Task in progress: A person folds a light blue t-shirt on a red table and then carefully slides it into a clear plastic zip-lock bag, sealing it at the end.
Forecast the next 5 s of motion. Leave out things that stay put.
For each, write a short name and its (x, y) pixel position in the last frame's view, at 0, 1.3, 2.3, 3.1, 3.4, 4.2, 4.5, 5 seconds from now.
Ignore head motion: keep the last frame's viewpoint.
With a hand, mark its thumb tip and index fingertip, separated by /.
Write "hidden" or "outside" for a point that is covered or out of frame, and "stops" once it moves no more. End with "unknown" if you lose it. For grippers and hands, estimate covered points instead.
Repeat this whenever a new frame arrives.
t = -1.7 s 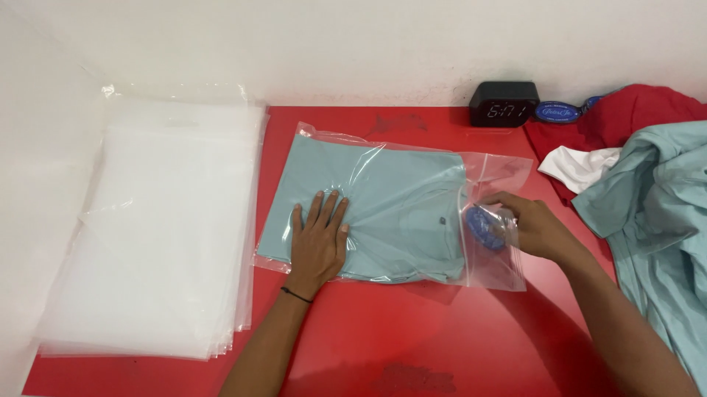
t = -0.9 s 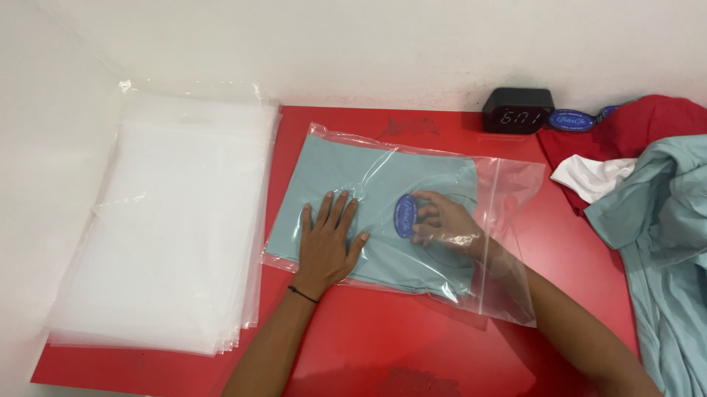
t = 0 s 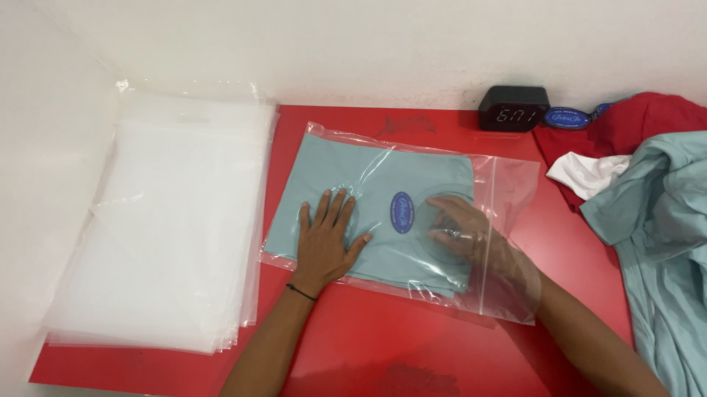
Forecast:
clear plastic zip-lock bag: (402, 221) (383, 230) (393, 230) (396, 237) (399, 233) (401, 243) stops
folded light blue t-shirt: (377, 216) (365, 241) (392, 255) (398, 264) stops
blue oval brand tag: (402, 213) (388, 210) (390, 214) (390, 225) stops
left hand: (371, 234)/(353, 198) (349, 227)/(337, 209) (380, 207)/(357, 178) (331, 154)/(314, 159) (327, 152)/(326, 156) (332, 150)/(333, 154) (334, 149)/(335, 156) (340, 153)/(336, 154)
right hand: (430, 237)/(428, 203) (453, 236)/(458, 203) (454, 199)/(453, 175) (448, 207)/(453, 177) (448, 207)/(453, 177) (360, 157)/(357, 79) (355, 159)/(353, 142) (345, 158)/(344, 150)

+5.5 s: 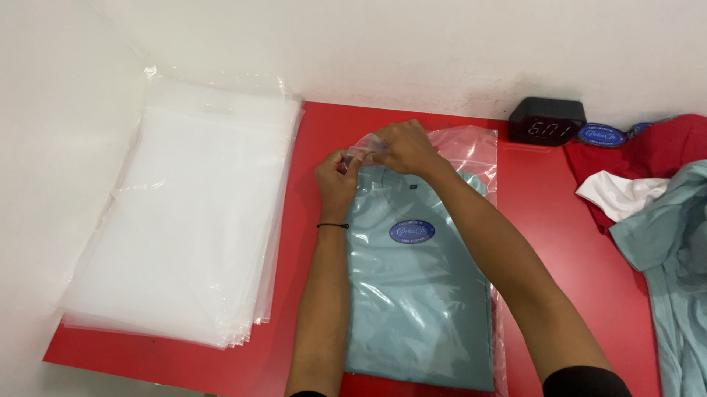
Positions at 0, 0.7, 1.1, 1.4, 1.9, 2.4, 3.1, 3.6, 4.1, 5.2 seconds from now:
right hand: (367, 159)/(375, 153) (370, 158)/(376, 151) (386, 159)/(383, 149) (393, 161)/(387, 149) (394, 163)/(391, 150) (402, 161)/(398, 153) (405, 163)/(401, 152) (409, 160)/(404, 152) (413, 163)/(410, 154) (423, 164)/(420, 156)

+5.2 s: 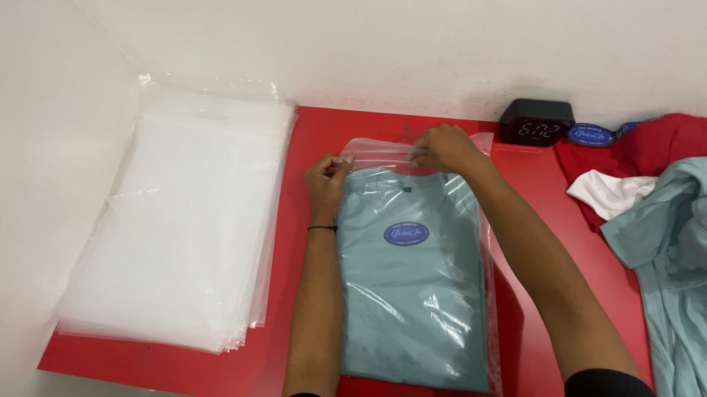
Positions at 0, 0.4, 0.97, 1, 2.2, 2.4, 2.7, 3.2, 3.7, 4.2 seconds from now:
clear plastic zip-lock bag: (414, 256) (414, 256) (415, 256) (415, 256) (413, 254) (412, 251) (412, 243) (405, 241) (400, 236) (397, 235)
folded light blue t-shirt: (411, 275) (411, 275) (411, 275) (411, 275) (411, 275) (411, 275) (411, 275) (409, 266) (403, 256) (399, 256)
blue oval brand tag: (405, 234) (405, 234) (405, 234) (405, 234) (405, 234) (405, 234) (405, 234) (400, 227) (397, 218) (396, 217)
left hand: (353, 157)/(350, 165) (350, 157)/(349, 165) (353, 156)/(351, 166) (353, 156)/(351, 166) (349, 154)/(348, 164) (343, 152)/(342, 164) (343, 150)/(341, 161) (350, 153)/(331, 135) (375, 168)/(360, 144) (393, 177)/(373, 155)
right hand: (416, 165)/(413, 157) (418, 165)/(417, 157) (426, 167)/(423, 155) (427, 167)/(423, 155) (437, 163)/(432, 154) (432, 162)/(434, 137) (391, 234)/(414, 188) (398, 289)/(419, 238) (412, 189)/(441, 159) (402, 188)/(432, 160)

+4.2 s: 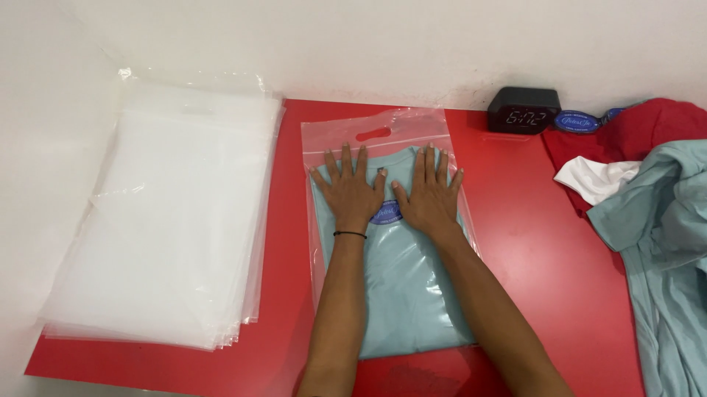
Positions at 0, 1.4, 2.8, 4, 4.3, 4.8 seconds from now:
left hand: (383, 172)/(362, 149) (382, 171)/(362, 149) (382, 172)/(362, 149) (370, 167)/(362, 146) (371, 169)/(363, 149) (365, 166)/(335, 154)
right hand: (393, 182)/(422, 153) (413, 157)/(428, 140) (416, 165)/(409, 144) (392, 184)/(398, 157) (400, 193)/(413, 162) (392, 219)/(406, 180)

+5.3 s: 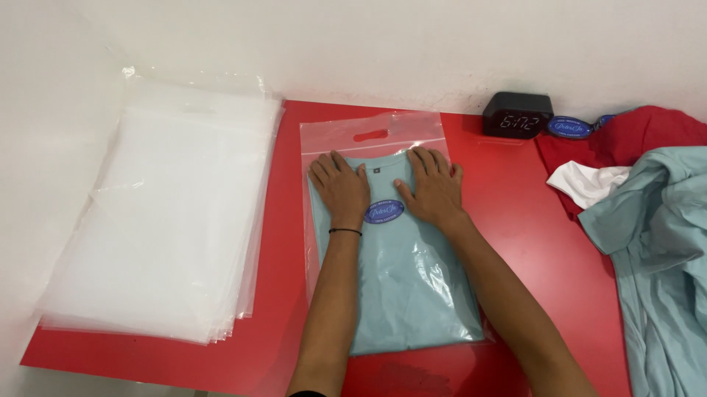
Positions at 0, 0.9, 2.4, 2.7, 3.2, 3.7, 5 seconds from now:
clear plastic zip-lock bag: (386, 228) (388, 253) (388, 254) (389, 258) stops
folded light blue t-shirt: (388, 248) (388, 275) stops
blue oval brand tag: (383, 211) (390, 235) stops
left hand: (361, 165)/(333, 153) (409, 174)/(416, 162) (406, 172)/(392, 132) (408, 171)/(393, 140) (413, 175)/(406, 166) (415, 175)/(413, 165) (416, 171)/(416, 165)
right hand: (398, 183)/(409, 152) (419, 176)/(416, 169) (424, 174)/(421, 168) (434, 176)/(447, 149) (440, 169)/(450, 154) (430, 170)/(436, 168) (433, 168)/(436, 164)

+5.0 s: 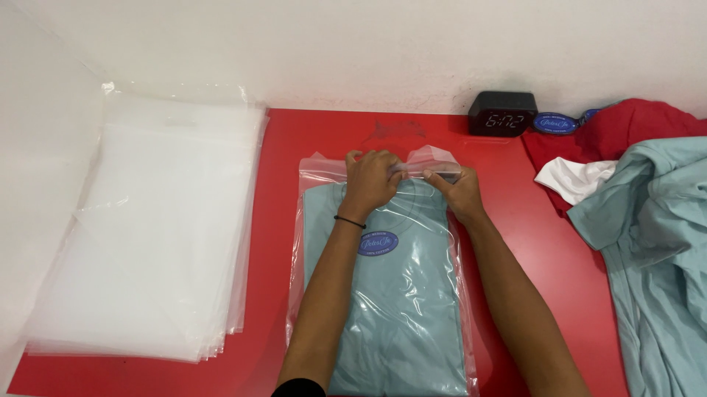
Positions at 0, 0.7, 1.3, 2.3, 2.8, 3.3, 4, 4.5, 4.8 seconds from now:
left hand: (402, 176)/(401, 170) (404, 176)/(399, 171) (408, 174)/(403, 168) (384, 182)/(384, 174) (375, 180)/(374, 177) (364, 180)/(368, 174) (378, 176)/(376, 168) (387, 177)/(394, 169) (394, 171)/(379, 125)
right hand: (418, 172)/(421, 169) (434, 166)/(432, 172) (440, 159)/(433, 176) (418, 175)/(420, 167) (419, 173)/(421, 168) (421, 172)/(423, 168) (445, 160)/(445, 188) (460, 159)/(449, 189) (454, 152)/(437, 180)

